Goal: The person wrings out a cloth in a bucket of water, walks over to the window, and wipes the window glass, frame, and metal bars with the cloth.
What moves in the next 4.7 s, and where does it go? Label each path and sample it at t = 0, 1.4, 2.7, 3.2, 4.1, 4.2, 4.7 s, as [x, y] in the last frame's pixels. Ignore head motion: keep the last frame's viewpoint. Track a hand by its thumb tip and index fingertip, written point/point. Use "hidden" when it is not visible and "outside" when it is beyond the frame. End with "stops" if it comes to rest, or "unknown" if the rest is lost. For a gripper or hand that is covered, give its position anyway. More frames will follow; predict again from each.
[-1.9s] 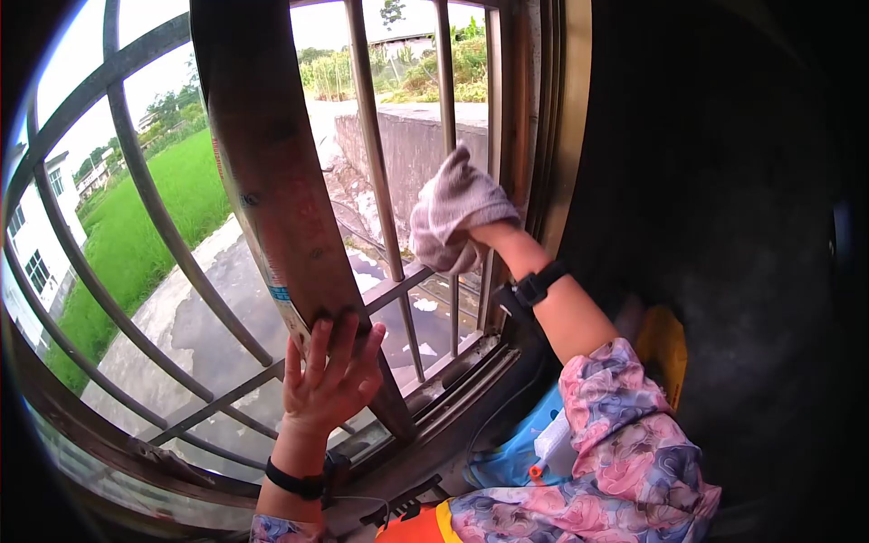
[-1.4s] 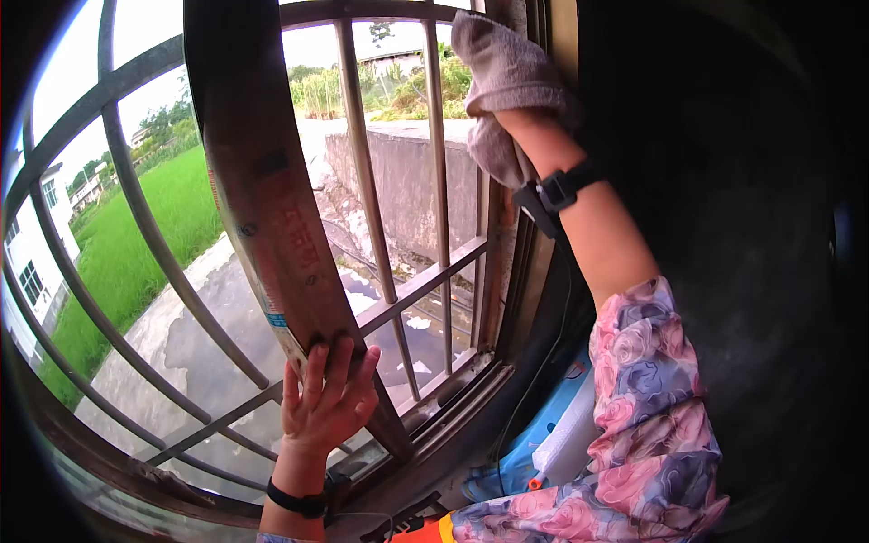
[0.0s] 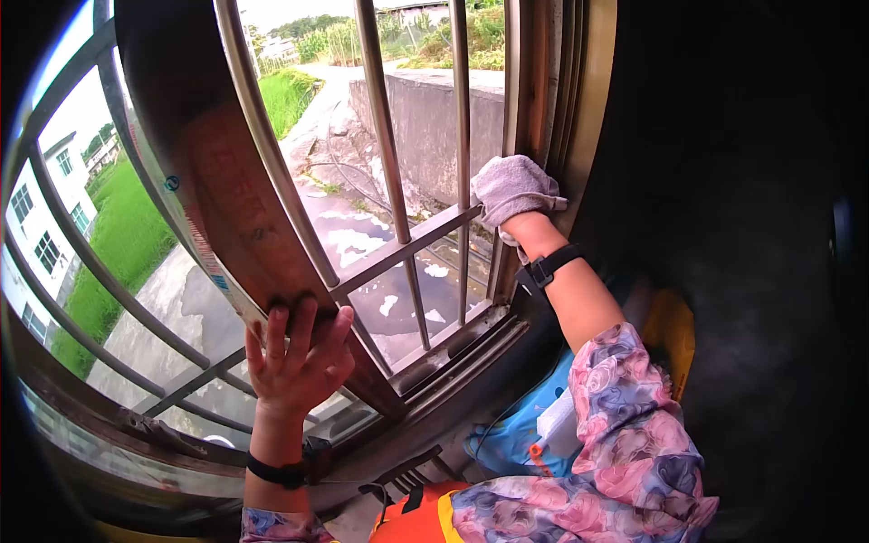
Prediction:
gray striped cleaning cloth: [516, 189] [511, 195] [516, 191] [517, 192] [465, 236] [454, 219] [439, 257]
brown-framed sliding glass window pane: [238, 224] [121, 424] [126, 455] [107, 445] [109, 410] [108, 409] [107, 401]
left hand: [336, 341]/[343, 314] [198, 418]/[191, 401] [215, 434]/[208, 422] [214, 436]/[209, 426] [220, 439]/[208, 427] stops
right hand: [493, 188]/[496, 183] [489, 190]/[486, 182] [496, 183]/[496, 178] [500, 174]/[499, 172] [440, 227]/[444, 191] [426, 214]/[430, 188] [415, 230]/[417, 214]

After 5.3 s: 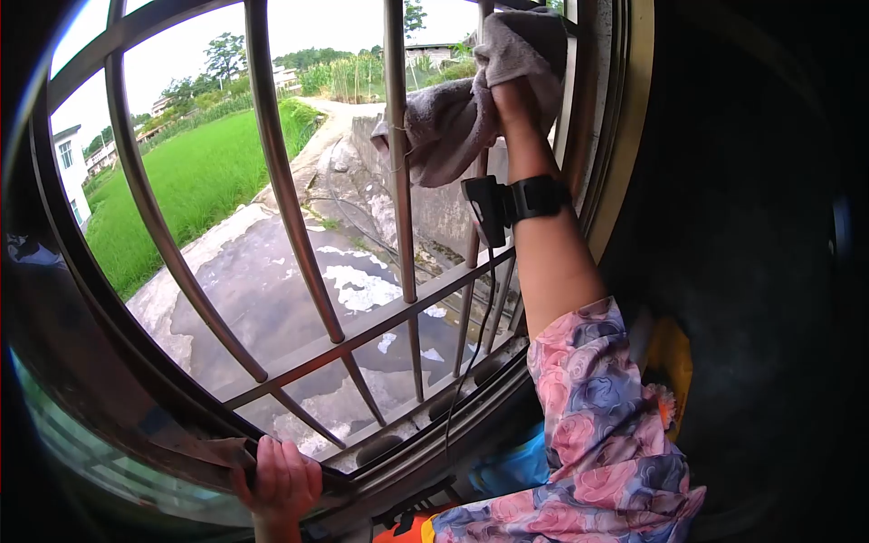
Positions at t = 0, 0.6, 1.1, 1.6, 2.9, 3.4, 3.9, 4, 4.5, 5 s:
gray striped cleaning cloth: [475, 95] [474, 251] [492, 320] [501, 386] hidden hidden [512, 372] [484, 389] [472, 379] [400, 327]
brown-framed sliding glass window pane: [115, 394] [111, 389] [121, 404] [150, 439] stops
left hand: [299, 461]/[284, 448] [298, 462]/[288, 448] [305, 460]/[295, 449] [467, 478]/[471, 471] unknown
right hand: [490, 45]/[496, 36] [455, 223]/[462, 222] [509, 317]/[513, 288] [531, 387]/[531, 359] unknown

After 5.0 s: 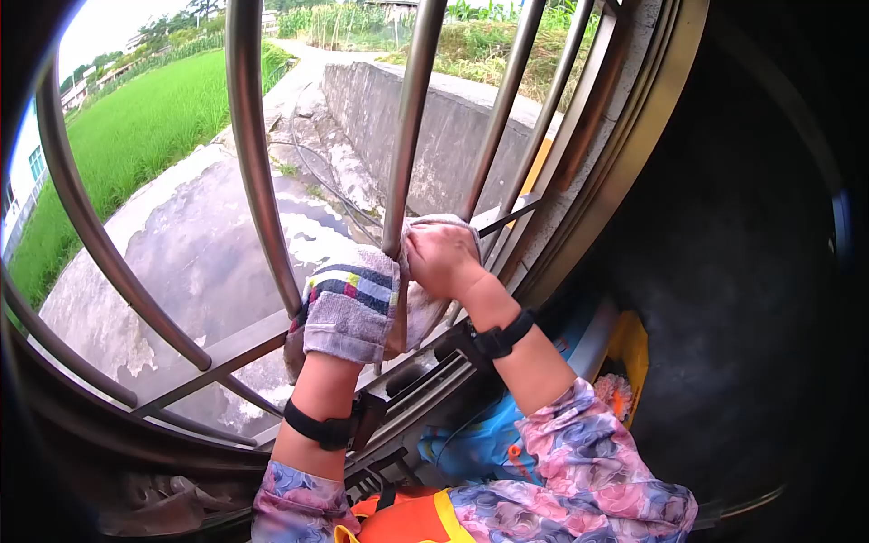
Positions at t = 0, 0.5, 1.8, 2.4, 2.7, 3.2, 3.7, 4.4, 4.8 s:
gray striped cleaning cloth: [373, 299] [380, 292] [402, 306] [416, 305] [403, 301] stops
left hand: [373, 279]/[367, 279] [377, 285]/[371, 279] [402, 278]/[373, 280] [389, 286]/[373, 282] [394, 289]/[379, 290] [395, 283]/[381, 283] [400, 283]/[380, 286] [391, 292]/[377, 286] [394, 298]/[386, 283]
right hand: [401, 239]/[408, 245] [402, 286]/[398, 269] [476, 225]/[472, 222] [496, 168]/[492, 161] [483, 183]/[479, 184] outside [686, 536]/outside outside [486, 233]/[480, 212]

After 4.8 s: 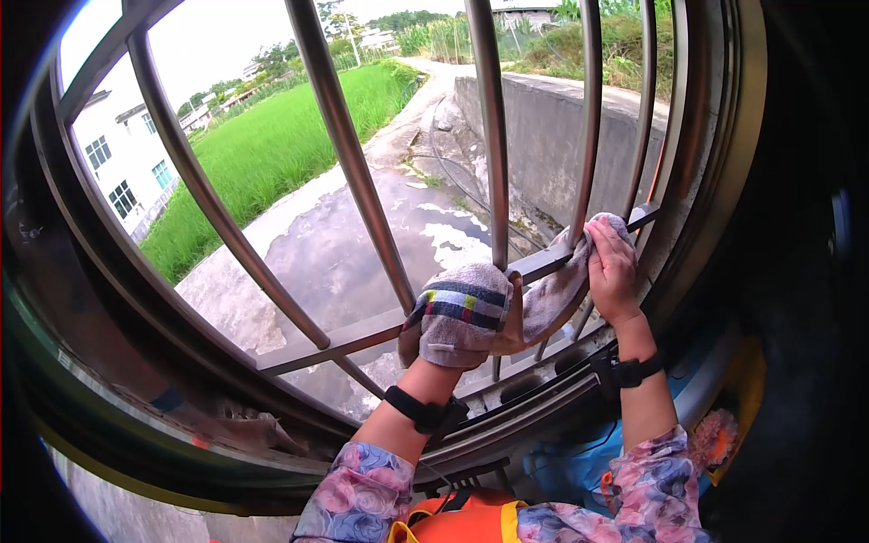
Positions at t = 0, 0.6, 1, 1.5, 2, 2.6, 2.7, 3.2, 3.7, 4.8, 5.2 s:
gray striped cleaning cloth: [513, 312] [512, 314] [513, 316] [512, 311] [524, 321] [578, 337] [573, 353] [541, 312] [526, 326] [546, 308] [525, 327]
left hand: [501, 305]/[497, 291] [500, 300]/[495, 289] [510, 300]/[499, 290] [502, 309]/[498, 292] [505, 302]/[501, 288] [502, 300]/[492, 291] [506, 298]/[492, 289] [503, 306]/[486, 289] [494, 300]/[481, 286] [519, 276]/[504, 287] [515, 293]/[499, 281]
right hand: [599, 246]/[593, 224] [591, 240]/[589, 230] [587, 225]/[588, 222] [597, 258]/[602, 258] [598, 228]/[597, 224] [671, 337]/[655, 310] [670, 337]/[657, 309] [628, 220]/[643, 213] [594, 264]/[601, 255] [612, 267]/[614, 263] [607, 297]/[625, 291]

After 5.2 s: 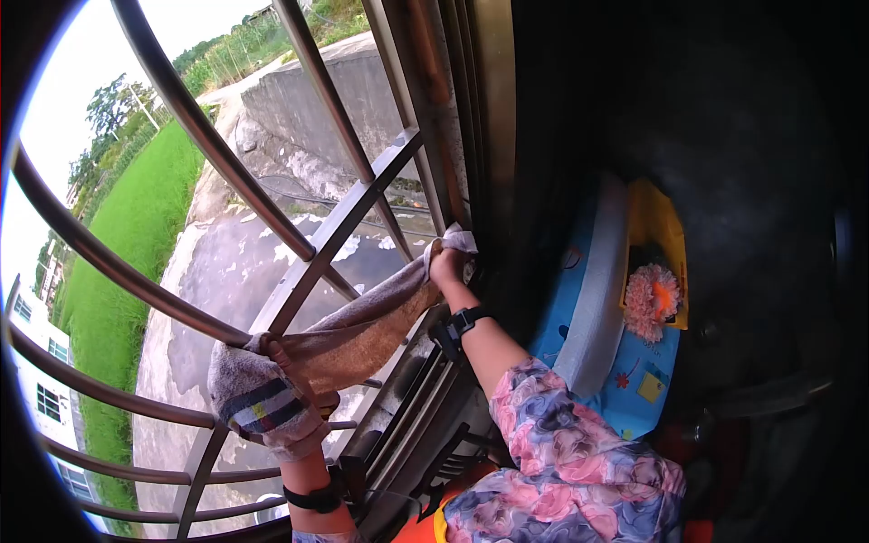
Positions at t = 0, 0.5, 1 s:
gray striped cleaning cloth: [346, 346] [328, 336] [331, 343]
left hand: [274, 354]/[255, 350] [267, 368]/[221, 353] [272, 380]/[242, 367]
right hand: [437, 243]/[454, 225] [418, 188]/[434, 179] [424, 197]/[434, 182]

